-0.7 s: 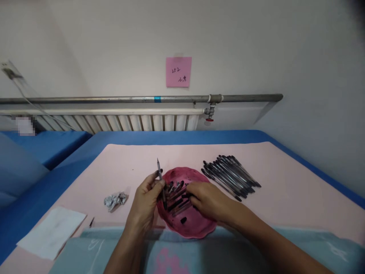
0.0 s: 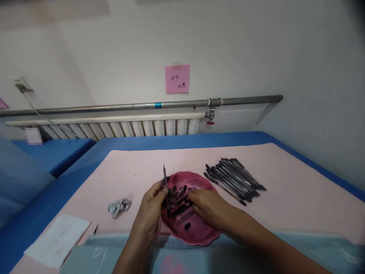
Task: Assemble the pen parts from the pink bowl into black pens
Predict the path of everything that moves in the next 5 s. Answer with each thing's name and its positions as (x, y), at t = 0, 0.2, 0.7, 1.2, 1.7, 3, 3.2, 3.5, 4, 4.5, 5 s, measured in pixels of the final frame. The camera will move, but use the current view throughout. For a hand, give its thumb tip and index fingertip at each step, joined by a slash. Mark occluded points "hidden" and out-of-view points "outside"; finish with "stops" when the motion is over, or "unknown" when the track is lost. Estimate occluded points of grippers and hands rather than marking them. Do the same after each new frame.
clear pen barrel: (167, 190) (166, 191) (166, 190) (175, 186) (182, 193) (176, 197) (173, 194) (172, 194) (174, 193) (179, 198) (180, 199)
black rubber pen grip: hidden hidden hidden (191, 177) (191, 181) (180, 189) (177, 183) (176, 183) (178, 185) (184, 191) (185, 193)
left hand: (171, 186)/(173, 177) (170, 186)/(172, 178) (171, 186)/(175, 182) (178, 189)/(182, 192) (182, 196)/(188, 195) (180, 189)/(184, 186) (177, 184)/(180, 192) (176, 185)/(176, 190) (179, 187)/(179, 192) (183, 192)/(182, 199) (186, 194)/(186, 200)
right hand: (196, 204)/(192, 207) (195, 199)/(194, 203) (192, 198)/(190, 202) (196, 176)/(193, 174) (196, 179)/(192, 174) (186, 187)/(185, 177) (199, 172)/(197, 168) (199, 189)/(196, 194) (194, 191)/(192, 193) (194, 182)/(190, 180) (193, 188)/(190, 178)

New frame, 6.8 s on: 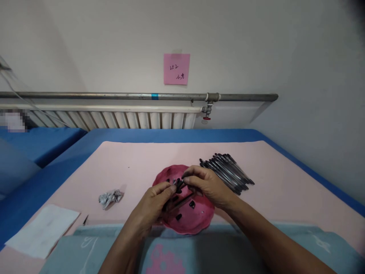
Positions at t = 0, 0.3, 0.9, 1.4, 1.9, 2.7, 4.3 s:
clear pen barrel: (173, 190) (173, 190) (173, 187) (164, 182) (165, 182) (157, 178) (167, 185)
black rubber pen grip: (179, 184) (178, 184) (178, 182) (167, 177) (168, 177) (160, 174) (170, 183)
small metal pen tip: (183, 180) (182, 180) (182, 179) (171, 171) (171, 171) (164, 167) hidden
left hand: (178, 184)/(174, 195) (178, 185)/(174, 196) (175, 186)/(180, 189) (166, 179)/(168, 180) (166, 180)/(169, 181) (160, 177)/(161, 181) (166, 184)/(166, 194)
right hand: (184, 177)/(184, 179) (184, 178)/(184, 179) (183, 176)/(183, 177) (189, 180)/(189, 184) (191, 181)/(188, 184) (187, 181)/(184, 184) (185, 177)/(177, 174)

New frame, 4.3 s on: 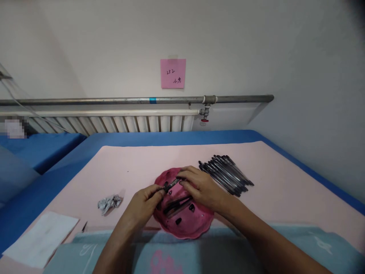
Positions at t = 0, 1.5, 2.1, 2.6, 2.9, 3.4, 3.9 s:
clear pen barrel: (166, 189) (214, 178) hidden hidden hidden hidden hidden
clear pen barrel: hidden (180, 209) (180, 209) (167, 200) (159, 195) (157, 195) (153, 198)
black ink refill: hidden (178, 201) (178, 201) (178, 201) (178, 201) (173, 188) (190, 169)
clear and black pen cap: (178, 180) (204, 167) hidden hidden hidden hidden hidden
left hand: (165, 188)/(164, 198) (165, 184)/(168, 187) (165, 186)/(169, 186) (172, 194)/(178, 190) (164, 185)/(166, 177) (161, 185)/(162, 176) (161, 183)/(161, 184)
right hand: (184, 180)/(175, 178) (211, 171)/(210, 174) (190, 195)/(188, 200) (179, 193)/(174, 194) (186, 192)/(184, 199) (188, 194)/(178, 202) (196, 162)/(190, 165)

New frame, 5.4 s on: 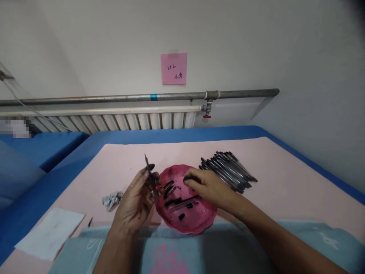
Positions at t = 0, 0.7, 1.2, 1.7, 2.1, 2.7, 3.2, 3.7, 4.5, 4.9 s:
clear pen barrel: (152, 179) (155, 178) (156, 178) (156, 176) (159, 178) (156, 178) (157, 178) (159, 178) (176, 182) (175, 186)
black pen end plug: (189, 205) (187, 205) (179, 185) (176, 182) (176, 183) (174, 184) hidden hidden hidden hidden
left hand: (152, 172)/(153, 166) (157, 177)/(158, 169) (157, 175)/(155, 172) (159, 175)/(154, 173) (161, 175)/(156, 174) (162, 174)/(156, 175) (161, 174)/(158, 174) (164, 176)/(168, 175) (179, 184)/(182, 193) (174, 187)/(180, 185)
right hand: (188, 180)/(187, 185) (196, 204)/(192, 210) (183, 187)/(178, 189) (179, 183)/(181, 180) (180, 185)/(178, 188) (179, 188)/(177, 190) (178, 184)/(182, 197) (177, 192)/(174, 196) (186, 167)/(185, 161) (182, 172)/(183, 164)

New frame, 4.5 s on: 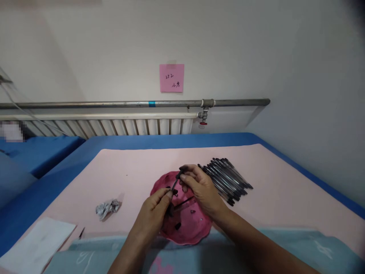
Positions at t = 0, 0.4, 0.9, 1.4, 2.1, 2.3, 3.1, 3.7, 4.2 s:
clear pen barrel: (172, 190) (171, 194) (167, 197) (164, 193) (168, 196) (170, 197) (171, 201) (171, 198) (171, 198)
black rubber pen grip: (179, 176) (176, 182) (170, 189) (167, 183) (173, 188) (175, 189) (176, 195) (176, 190) (176, 191)
small metal pen tip: hidden hidden hidden hidden (181, 177) (179, 182) (181, 189) (181, 185) (179, 186)
left hand: (175, 191)/(178, 201) (170, 195)/(176, 192) (170, 192)/(172, 186) (166, 185)/(169, 187) (172, 192)/(175, 194) (172, 193)/(175, 198) (173, 196)/(173, 202) (175, 193)/(176, 198) (175, 193)/(175, 199)
right hand: (182, 174)/(181, 168) (179, 179)/(179, 171) (173, 188)/(172, 177) (185, 186)/(182, 190) (184, 175)/(179, 173) (183, 182)/(177, 180) (184, 190)/(179, 181) (181, 179)/(178, 179) (178, 182)/(180, 187)

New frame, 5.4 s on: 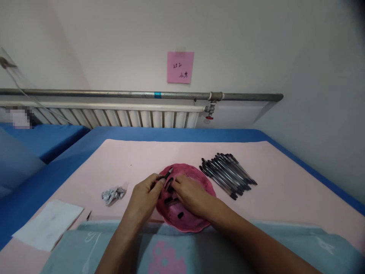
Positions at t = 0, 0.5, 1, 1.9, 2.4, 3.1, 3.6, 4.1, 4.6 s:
clear pen barrel: (164, 180) (170, 182) (172, 182) (220, 178) hidden hidden hidden hidden hidden
clear pen barrel: (187, 197) (187, 197) (187, 197) (187, 197) (187, 197) (174, 187) (166, 181) (151, 173) (154, 173)
black ink refill: (186, 194) (186, 194) (186, 194) (186, 194) (186, 194) (181, 197) (178, 199) (186, 181) (182, 173)
clear and black pen cap: (169, 183) (185, 166) (179, 174) (210, 167) hidden hidden hidden hidden hidden
right hand: (176, 190)/(169, 191) (190, 164)/(189, 157) (182, 174)/(180, 167) (216, 171)/(215, 174) (197, 188)/(195, 193) (186, 195)/(182, 197) (185, 196)/(180, 200) (190, 178)/(189, 178) (194, 170)/(194, 170)

